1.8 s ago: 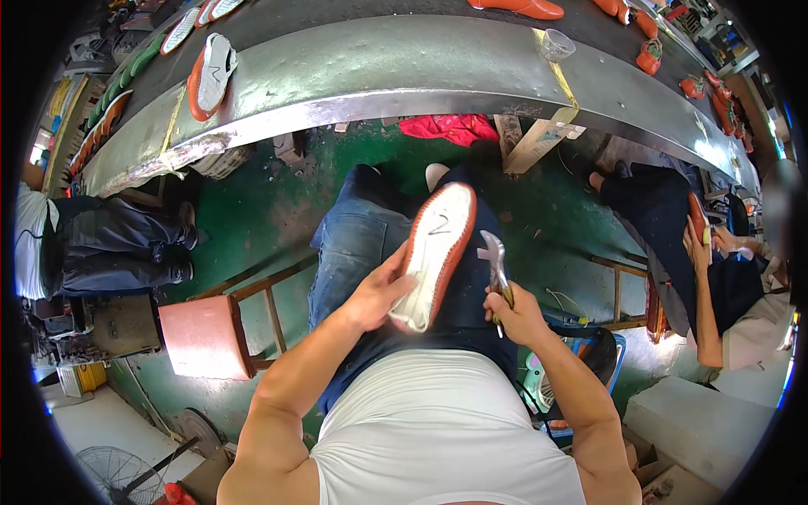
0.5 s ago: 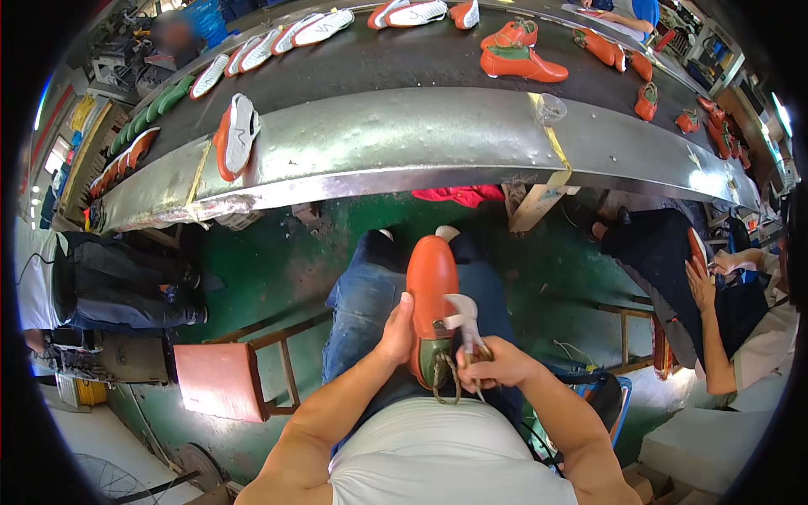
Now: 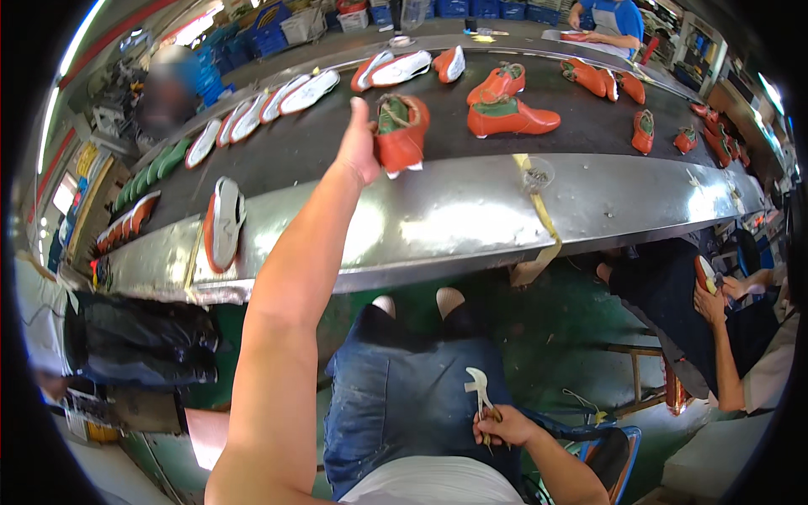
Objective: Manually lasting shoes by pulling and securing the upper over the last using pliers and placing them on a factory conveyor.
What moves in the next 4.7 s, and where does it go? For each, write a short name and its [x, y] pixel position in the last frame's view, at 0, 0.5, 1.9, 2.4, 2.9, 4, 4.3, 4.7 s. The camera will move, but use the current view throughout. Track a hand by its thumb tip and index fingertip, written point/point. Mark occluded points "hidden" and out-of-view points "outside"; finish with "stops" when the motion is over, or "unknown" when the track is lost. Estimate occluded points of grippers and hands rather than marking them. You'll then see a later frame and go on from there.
orange shoe on green last: [400, 131] [428, 119] [425, 181] stops
metal lasting pliers: [482, 400] [484, 393] [495, 394] [454, 413] [449, 410] [461, 406] [456, 414] [446, 394]
orange shoe on green last: [223, 223] [223, 223] [427, 405] [409, 398] [402, 409] [426, 410] [425, 408] [419, 403]
left hand: [369, 107]/[401, 127] [426, 121]/[408, 114] [450, 391]/[434, 363] [409, 379]/[402, 341] [393, 383]/[403, 356] [422, 382]/[428, 353] [424, 384]/[427, 351] [416, 376]/[418, 348]
right hand: [478, 424]/[475, 423] [480, 413]/[476, 417] [483, 410]/[479, 419] [458, 441]/[457, 429] [448, 434]/[452, 422] [457, 435]/[454, 427] [454, 433]/[446, 429] [446, 409]/[453, 397]

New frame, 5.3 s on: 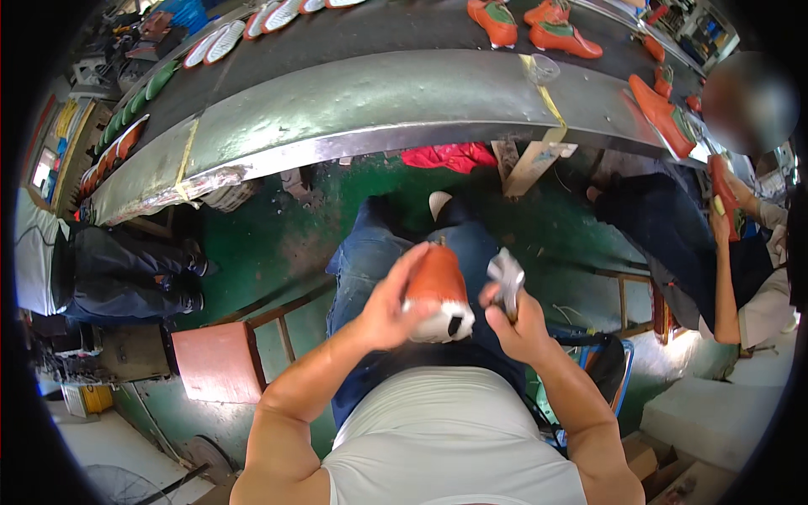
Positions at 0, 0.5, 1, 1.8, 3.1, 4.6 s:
metal lasting pliers: [508, 284] [454, 256] [481, 263] [476, 308] [479, 267] [477, 288]
orange shoe on green last: [436, 293] [440, 321] [444, 279] [459, 282] stops
left hand: [435, 305]/[430, 251] [448, 350]/[424, 295] [425, 265]/[427, 260] [441, 316]/[433, 274] [438, 296]/[433, 268] [443, 282]/[435, 285]
right hand: [484, 307]/[483, 291] [444, 286]/[445, 271] [448, 286]/[466, 275] [492, 325]/[490, 303] [481, 283]/[494, 285] [493, 312]/[496, 305]

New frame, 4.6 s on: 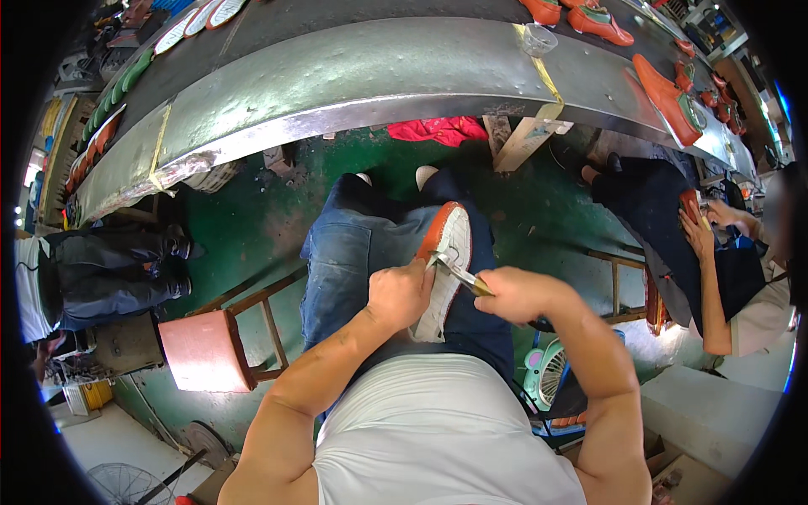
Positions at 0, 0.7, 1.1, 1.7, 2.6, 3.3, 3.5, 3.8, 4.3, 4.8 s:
metal lasting pliers: [463, 276] [461, 286] [459, 249] [457, 306] [458, 319] [453, 288] [446, 307] [491, 306] [452, 283] [452, 283]
orange shoe on green last: [439, 270] [435, 267] [439, 268] [432, 269] [438, 272] [432, 270] [434, 262] [411, 248] [384, 113] [365, 101]
left hand: [428, 269]/[419, 271] [436, 250]/[431, 236] [444, 255]/[429, 242] [447, 255]/[437, 246] [441, 273]/[426, 253] [427, 315]/[407, 267] [426, 307]/[403, 257] [389, 289]/[400, 243] [342, 108]/[404, 105] [330, 112]/[391, 99]
right hand: [480, 304]/[484, 295] [468, 300]/[455, 303] [472, 263]/[481, 270] [477, 326]/[479, 308] [476, 337]/[478, 327] [459, 313]/[471, 313] [456, 319]/[468, 319] [487, 317]/[485, 328] [468, 261]/[473, 230] [408, 160]/[403, 112]

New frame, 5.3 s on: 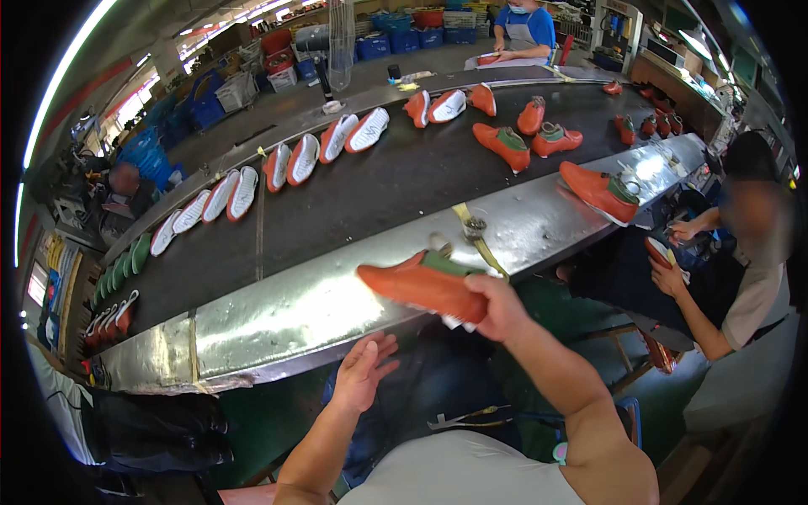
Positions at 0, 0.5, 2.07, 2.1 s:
orange shoe on green last: [427, 287] [485, 160] stops
pair of orange shoes with white insoles: [353, 133] [353, 133] [286, 262] [278, 270]
left hand: [368, 343]/[383, 334] [339, 229]/[339, 228] [273, 299]/[263, 293] [267, 315]/[257, 307]
right hand: [466, 278]/[450, 277] [488, 183]/[498, 165] [501, 179]/[504, 181] [495, 178]/[499, 179]

